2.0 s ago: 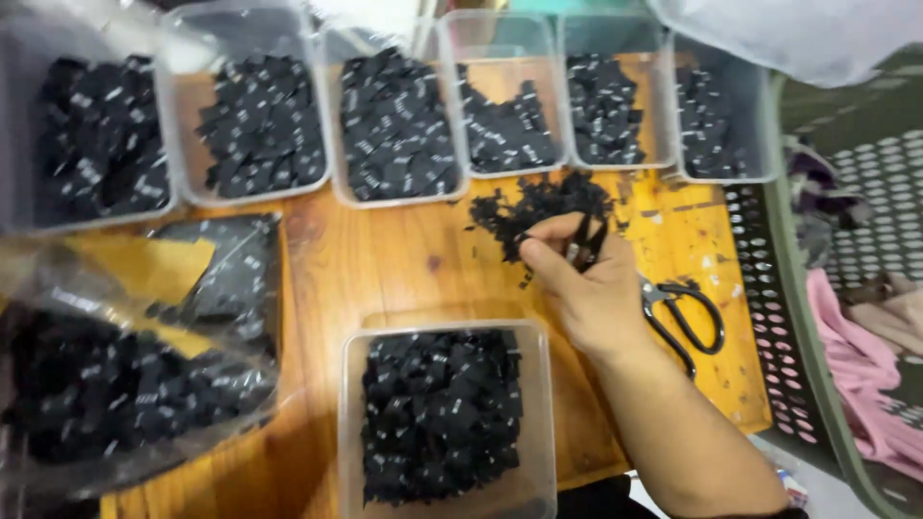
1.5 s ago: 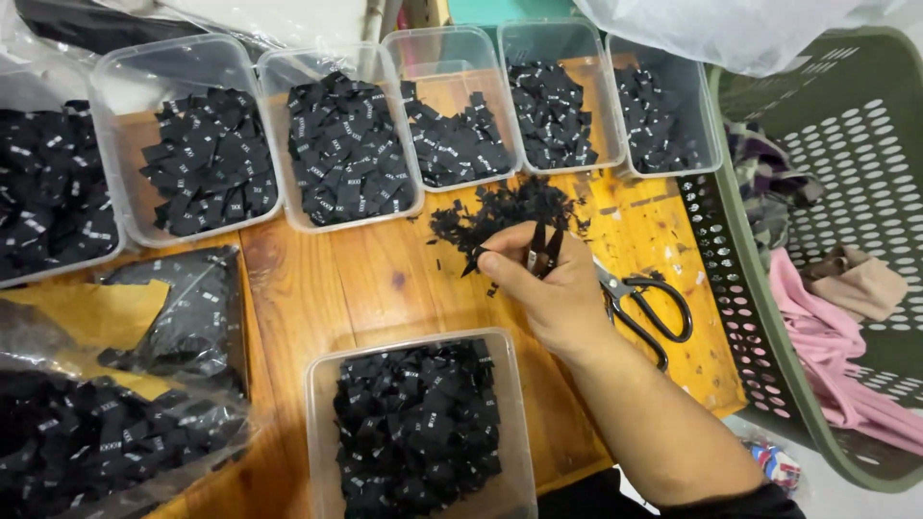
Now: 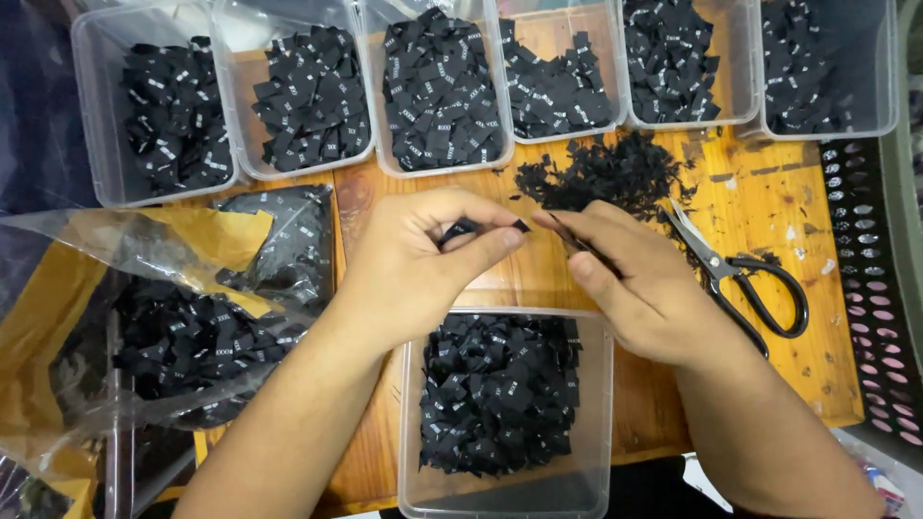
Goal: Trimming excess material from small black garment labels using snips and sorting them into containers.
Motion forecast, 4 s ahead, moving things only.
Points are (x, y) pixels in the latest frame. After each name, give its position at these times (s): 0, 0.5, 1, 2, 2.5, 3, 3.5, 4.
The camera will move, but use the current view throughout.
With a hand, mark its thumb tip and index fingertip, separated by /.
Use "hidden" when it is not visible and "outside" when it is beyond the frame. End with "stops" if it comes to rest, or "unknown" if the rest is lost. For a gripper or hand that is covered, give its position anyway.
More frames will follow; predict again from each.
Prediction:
small black thread snips: (588, 249) (592, 242) (586, 258) (584, 262) (584, 264) (585, 265) (593, 262) (604, 264)
small black garment label: (521, 226) (529, 230) (541, 242) (540, 245) (541, 247) (539, 245) (539, 246) (548, 257)
small black garment label: (459, 229) (468, 239) (486, 251) (485, 252) (486, 256) (484, 256) (484, 255) (491, 258)
left hand: (518, 236)/(520, 227) (525, 240)/(528, 226) (537, 254)/(537, 242) (535, 253)/(533, 243) (539, 255)/(536, 246) (537, 256)/(533, 249) (536, 254)/(537, 244) (545, 265)/(542, 224)
right hand: (581, 257)/(542, 213) (582, 255)/(563, 216) (576, 270)/(557, 235) (573, 276)/(557, 237) (573, 279)/(557, 240) (571, 277)/(556, 240) (580, 267)/(565, 237) (562, 273)/(564, 247)

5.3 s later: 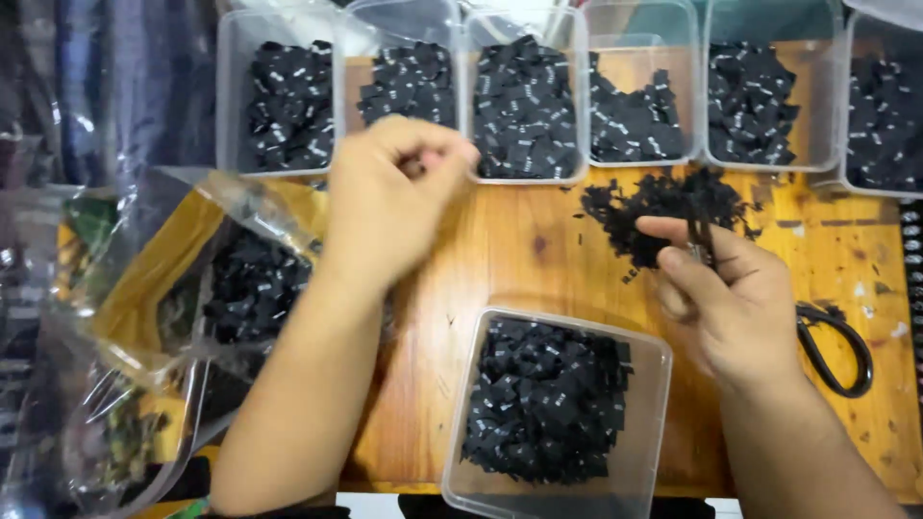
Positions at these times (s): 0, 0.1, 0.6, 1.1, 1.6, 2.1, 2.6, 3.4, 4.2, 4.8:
small black thread snips: (701, 242) (702, 239) (704, 238) (692, 290) (667, 315) (671, 320) (685, 292) (688, 294) (691, 289) (653, 303)
small black garment label: (412, 167) (367, 142) (457, 204) (558, 274) (594, 314) (597, 333) (605, 312) (612, 311) (613, 281) (618, 280)
left hand: (471, 151)/(475, 153) (429, 129)/(435, 130) (380, 122)/(396, 129) (538, 250)/(565, 168) (565, 321)/(597, 224) (571, 315)/(612, 240) (622, 337)/(626, 300) (610, 311)/(623, 329) (608, 292)/(612, 295) (609, 292)/(618, 289)
right hand: (664, 254)/(649, 223) (667, 252)/(650, 220) (669, 253)/(651, 223) (644, 276)/(645, 237) (610, 320)/(610, 301) (618, 335)/(617, 321) (624, 302)/(629, 308) (627, 300)/(628, 302) (679, 299)/(638, 275) (652, 322)/(614, 301)

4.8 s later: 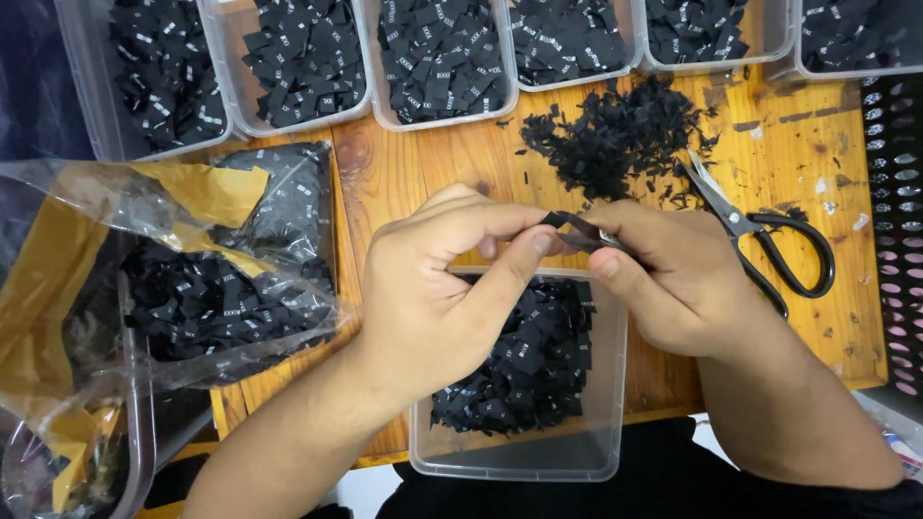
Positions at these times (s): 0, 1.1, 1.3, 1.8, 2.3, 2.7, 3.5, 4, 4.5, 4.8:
small black thread snips: (603, 238) (598, 249) (595, 248) (591, 243) (604, 219) (598, 226) (594, 230) (599, 208) (650, 174) (655, 178)
small black garment label: (552, 221) (559, 236) (557, 235) (554, 228) (545, 210) (549, 213) (548, 215) (545, 208) (553, 235) (559, 242)
left hand: (543, 235)/(554, 231) (553, 242)/(559, 247) (552, 243)/(557, 250) (550, 235)/(553, 240) (541, 220)/(552, 217) (545, 224)/(557, 224) (544, 226)/(555, 225) (537, 221)/(554, 199) (535, 239)/(569, 238) (537, 247)/(579, 241)
right hand: (601, 259)/(565, 241) (595, 265)/(567, 256) (591, 261)/(583, 276) (584, 252)/(598, 271) (607, 225)/(608, 255) (594, 238)/(595, 254) (589, 239)/(600, 261) (605, 215)/(594, 233) (645, 190)/(602, 188) (650, 198)/(606, 194)

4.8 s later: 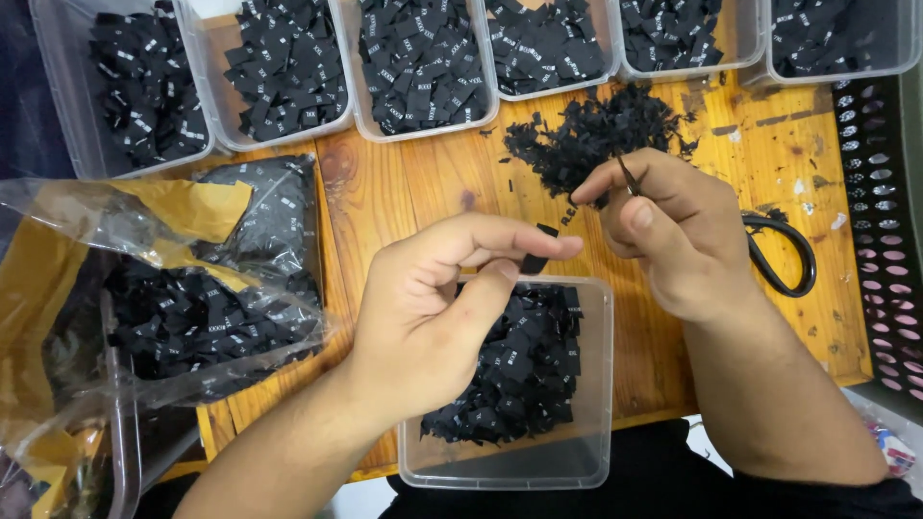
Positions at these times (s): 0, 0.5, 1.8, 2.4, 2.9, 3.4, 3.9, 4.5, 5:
small black thread snips: (632, 185) (633, 189) (629, 208) (577, 255) (573, 214) (569, 223) (570, 210) (602, 288) (604, 293)
clear square plastic tub of black labels: (505, 382) (505, 382) (505, 382) (505, 382) (496, 352) (501, 356) (512, 353) (521, 358) (521, 358)
left hand: (516, 256)/(557, 249) (512, 259)/(558, 251) (287, 107)/(287, 65) (366, 279)/(383, 271) (437, 320)/(457, 331) (458, 298)/(469, 309) (507, 307)/(506, 320) (499, 302)/(494, 295) (502, 312)/(495, 274)
right hand: (627, 205)/(587, 201) (622, 212)/(582, 200) (579, 221)/(578, 197) (558, 312)/(537, 235) (538, 257)/(540, 200) (536, 264)/(524, 201) (540, 256)/(530, 202) (530, 345)/(526, 284) (539, 304)/(548, 310)

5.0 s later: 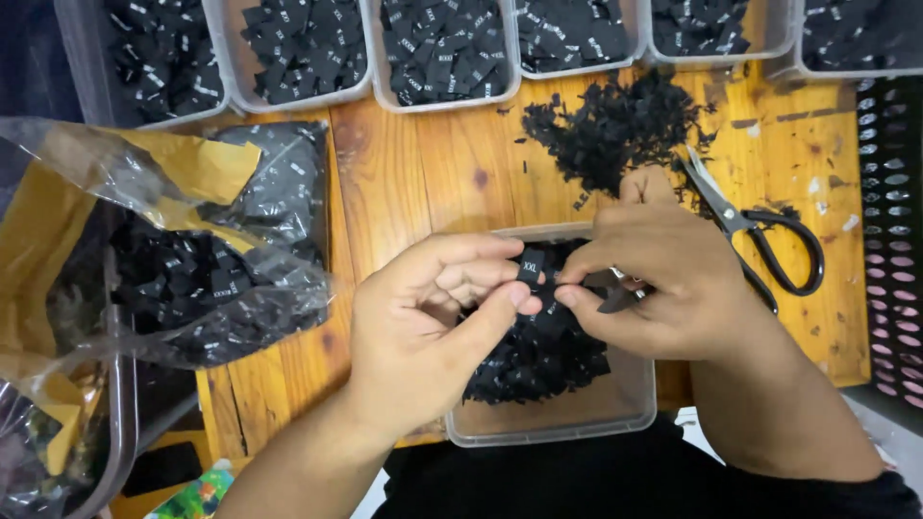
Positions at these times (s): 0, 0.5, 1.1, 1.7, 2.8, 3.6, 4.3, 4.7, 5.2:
small black thread snips: (625, 280) (630, 286) (651, 280) (654, 264) (672, 291) (662, 281) (621, 286) (636, 289) (634, 290)
small black XXL garment label: (532, 268) (536, 277) (549, 279) (558, 291) (573, 300) (578, 272) (541, 299) (550, 303) (540, 287)
left hand: (523, 290)/(519, 252) (539, 300)/(520, 262) (537, 300)/(527, 264) (535, 311)/(543, 270) (513, 334)/(575, 321) (518, 339)/(582, 300) (520, 308)/(536, 286) (532, 308)/(530, 307) (520, 298)/(532, 273)
right hand: (558, 287)/(566, 294) (549, 327)/(556, 280) (571, 292)/(564, 265) (576, 278)/(582, 278) (602, 291)/(590, 250) (583, 293)/(595, 300) (560, 301)/(552, 289) (566, 310)/(561, 290) (555, 298)/(555, 291)

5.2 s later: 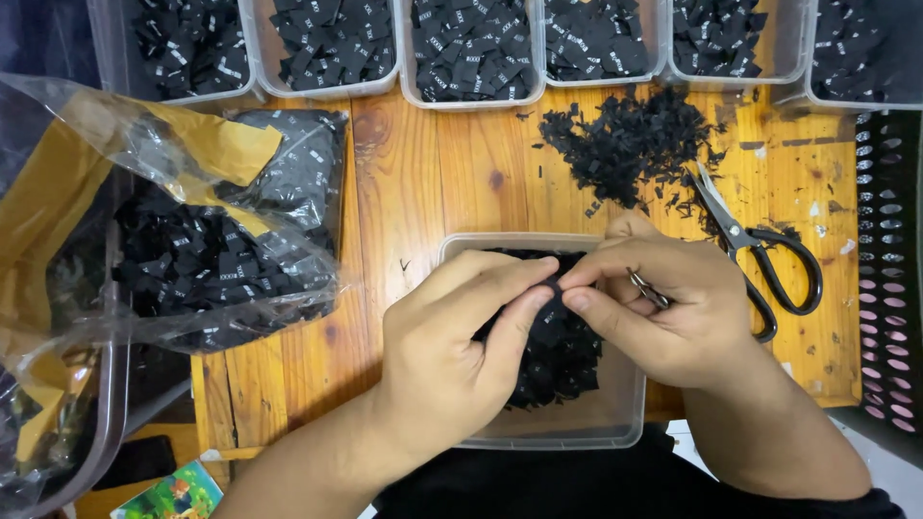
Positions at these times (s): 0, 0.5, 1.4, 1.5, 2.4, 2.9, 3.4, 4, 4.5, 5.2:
small black thread snips: (648, 290) (628, 288) (576, 307) (576, 308) (579, 309) (652, 213) (657, 196) (662, 209) (625, 196) (629, 208)
small black XXL garment label: (557, 281) (530, 282) (532, 300) (533, 300) (538, 303) (462, 243) hidden hidden hidden hidden
left hand: (539, 288)/(552, 264) (520, 286)/(525, 270) (519, 301)/(521, 289) (520, 304)/(522, 289) (526, 310)/(525, 294) (450, 251)/(439, 227) (330, 121)/(336, 51) (394, 161)/(411, 149) (496, 295)/(489, 317) (548, 295)/(533, 302)
right hand: (568, 294)/(568, 287) (629, 308)/(580, 280) (566, 334)/(549, 310) (568, 335)/(547, 313) (569, 330)/(551, 310) (658, 237)/(620, 251) (665, 219)/(627, 218) (634, 209)/(630, 200) (583, 220)/(599, 205) (579, 232)/(597, 213)

